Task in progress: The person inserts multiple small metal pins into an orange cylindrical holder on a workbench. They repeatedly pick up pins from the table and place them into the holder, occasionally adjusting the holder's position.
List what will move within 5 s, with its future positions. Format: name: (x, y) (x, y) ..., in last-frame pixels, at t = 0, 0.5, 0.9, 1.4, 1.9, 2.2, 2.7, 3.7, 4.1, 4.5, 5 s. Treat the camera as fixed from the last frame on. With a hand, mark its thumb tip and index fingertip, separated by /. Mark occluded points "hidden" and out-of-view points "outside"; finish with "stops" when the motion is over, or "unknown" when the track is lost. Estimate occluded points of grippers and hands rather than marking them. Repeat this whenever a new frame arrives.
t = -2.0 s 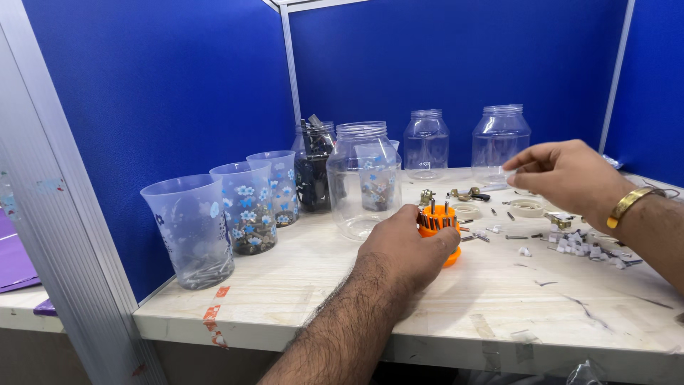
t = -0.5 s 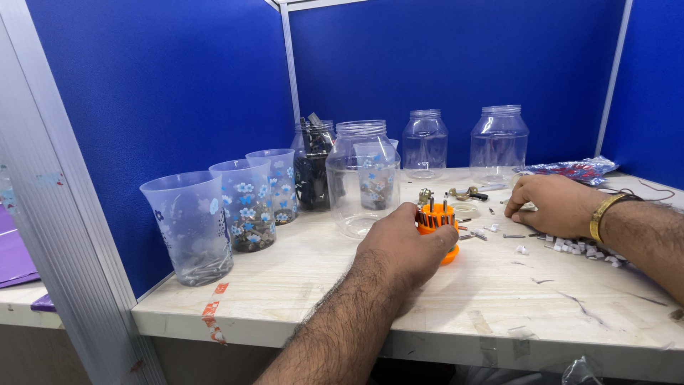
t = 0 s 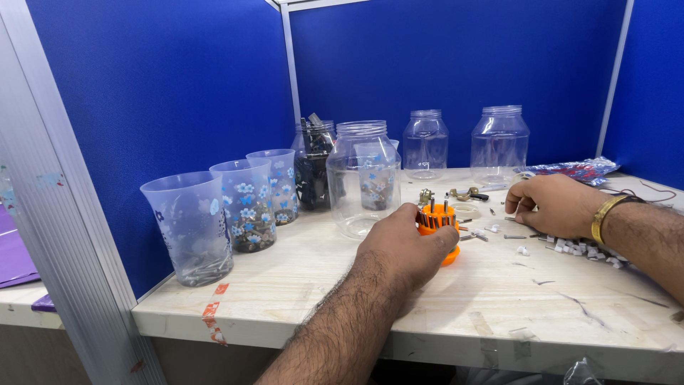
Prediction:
small metal pin: (510, 217) (473, 209) (461, 216) (459, 216) (457, 218) (457, 221) (456, 221) (456, 222) hidden hidden hidden
small metal pin: (492, 211) (492, 211) (492, 211) (492, 211) (492, 211) (492, 211) (492, 211) (497, 217) (474, 211) (460, 214) (455, 218)
right hand: (516, 216)/(511, 213) (486, 203)/(484, 190) (476, 208)/(478, 197) (475, 207)/(476, 197) (475, 210)/(474, 203) (471, 213)/(474, 204) (487, 190)/(490, 184) (503, 219)/(498, 216) (476, 198)/(476, 197) (476, 201)/(472, 194) (472, 208)/(468, 201)

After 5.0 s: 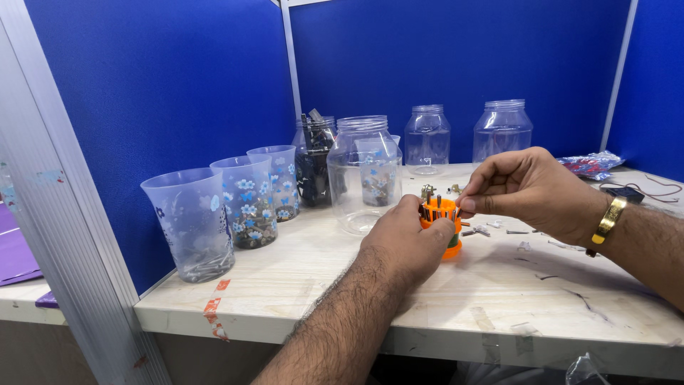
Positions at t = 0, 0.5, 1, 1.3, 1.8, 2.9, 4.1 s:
small metal pin: (467, 216) (467, 216) (467, 216) (467, 216) (469, 216) (477, 201) (457, 211)
right hand: (473, 203)/(469, 197) (468, 210)/(467, 202) (471, 216)/(468, 207) (503, 191)/(508, 187) (473, 217)/(464, 213) (482, 194)/(471, 192) (467, 217)/(454, 212)

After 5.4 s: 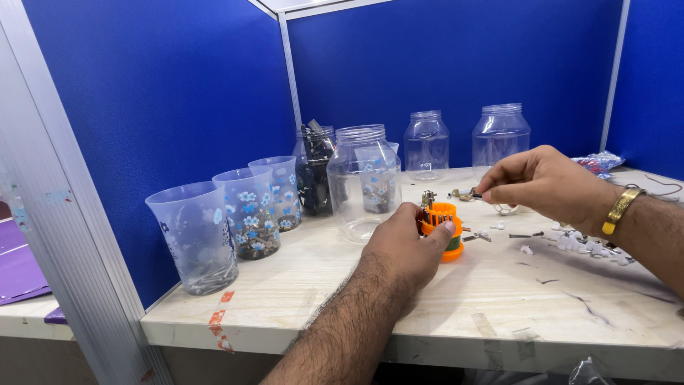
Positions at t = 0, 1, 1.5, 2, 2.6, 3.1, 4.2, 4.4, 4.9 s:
small metal pin: (484, 237) (467, 205) (461, 218) (456, 214) (452, 218) (452, 221) hidden hidden hidden
small metal pin: (469, 238) (469, 238) (469, 238) (469, 238) (469, 238) (469, 238) (468, 239) (468, 203) (460, 217)
right hand: (480, 201)/(478, 202) (475, 205)/(469, 208) (468, 211)/(464, 200) (469, 211)/(471, 192) (465, 217)/(471, 204) (476, 187)/(486, 177) (469, 242)/(465, 235) (470, 212)/(456, 211) (471, 216)/(465, 211)

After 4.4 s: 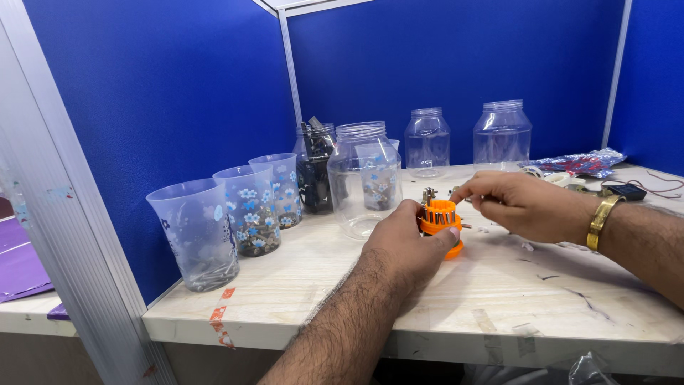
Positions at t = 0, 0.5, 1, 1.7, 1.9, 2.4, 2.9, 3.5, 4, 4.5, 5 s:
small metal pin: (468, 200) (460, 214) (457, 215) hidden hidden hidden hidden hidden hidden hidden hidden
small metal pin: (466, 226) (466, 226) (466, 226) hidden hidden hidden (465, 223) (470, 207) (473, 206) (477, 200) (466, 190)
left hand: (452, 232)/(424, 223) (453, 232)/(425, 222) (452, 233)/(425, 223) (453, 234)/(422, 227) (454, 235)/(423, 227) (454, 237)/(422, 226) (455, 240)/(421, 228) (458, 241)/(423, 233) (460, 241)/(427, 230) (462, 243)/(431, 232) (452, 243)/(425, 227)
right hand: (471, 210)/(457, 208) (471, 213)/(465, 209) (469, 215)/(457, 213) (467, 229)/(465, 219) (462, 237)/(460, 226) (466, 234)/(464, 226) (471, 232)/(462, 224) (473, 212)/(463, 198) (475, 207)/(467, 191) (477, 200)/(481, 182) (480, 186)/(475, 170)

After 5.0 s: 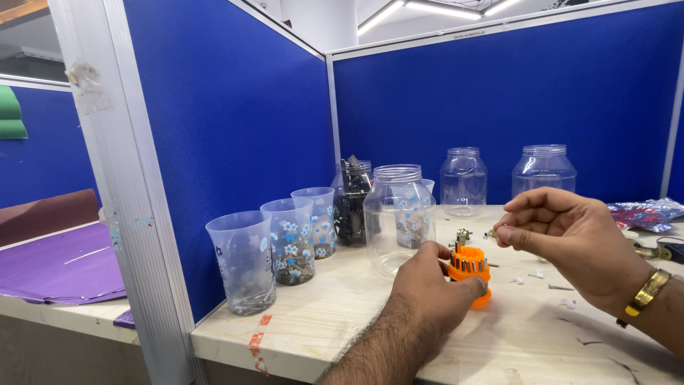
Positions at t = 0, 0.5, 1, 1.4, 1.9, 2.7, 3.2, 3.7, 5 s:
small metal pin: (495, 235) (486, 255) (481, 259) (478, 258) (483, 259) hidden hidden hidden hidden
small metal pin: hidden hidden hidden hidden hidden (589, 262) (594, 267) (585, 224) (485, 258)
left hand: (478, 290)/(451, 269) (477, 276)/(450, 260) (477, 276)/(449, 263) (475, 275)/(449, 260) (475, 276)/(451, 263) (471, 275)/(452, 262) (471, 275)/(452, 262) (466, 273)/(450, 258) (464, 271)/(450, 256)
right hand: (510, 234)/(506, 215) (492, 246)/(488, 243) (488, 255)/(485, 252) (487, 255)/(482, 248) (491, 256)/(489, 250) (598, 260)/(605, 264) (606, 264)/(607, 269) (590, 229)/(593, 231) (490, 260)/(488, 259)

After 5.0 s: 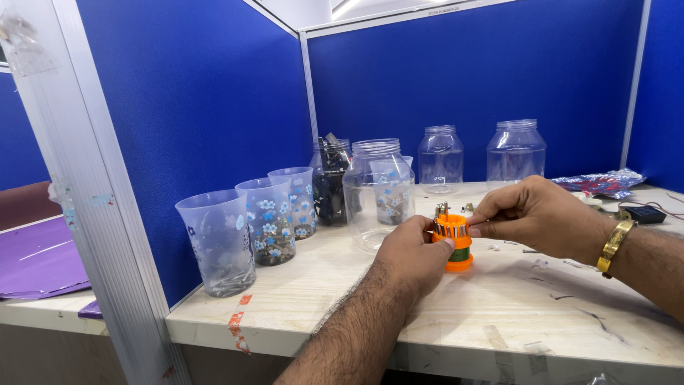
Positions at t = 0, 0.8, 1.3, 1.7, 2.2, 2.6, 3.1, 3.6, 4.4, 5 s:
right hand: (472, 231)/(470, 231) (543, 201)/(551, 200) (565, 230)/(558, 230) (548, 226)/(554, 224) (562, 250)/(563, 235) (616, 229)/(617, 214) (612, 226)/(605, 221) (579, 240)/(575, 238) (556, 213)/(564, 219) (652, 270)/(646, 262)

